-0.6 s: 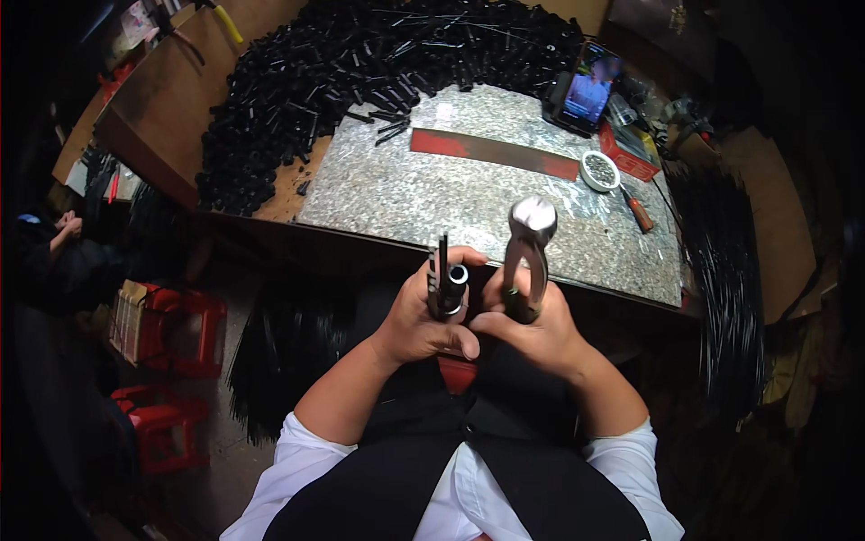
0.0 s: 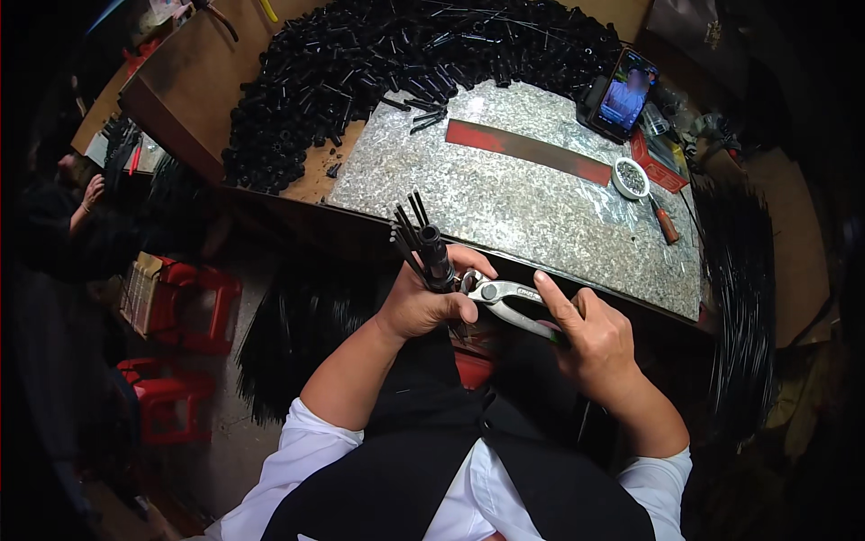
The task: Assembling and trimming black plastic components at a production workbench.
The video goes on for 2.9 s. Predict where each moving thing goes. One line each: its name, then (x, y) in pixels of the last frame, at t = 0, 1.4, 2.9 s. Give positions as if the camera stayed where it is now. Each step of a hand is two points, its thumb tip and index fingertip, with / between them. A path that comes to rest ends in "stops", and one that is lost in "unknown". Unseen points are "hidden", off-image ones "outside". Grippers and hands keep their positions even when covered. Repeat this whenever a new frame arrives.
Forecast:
green-handled end-cutting pliers: (524, 306) (539, 315) (636, 255)
black umbrella rib bundle: (428, 254) (453, 267) (683, 352)
left hand: (470, 326)/(488, 268) (502, 324)/(498, 286) (431, 265)/(495, 306)
right hand: (554, 331)/(540, 275) (580, 332)/(565, 291) (614, 339)/(606, 323)

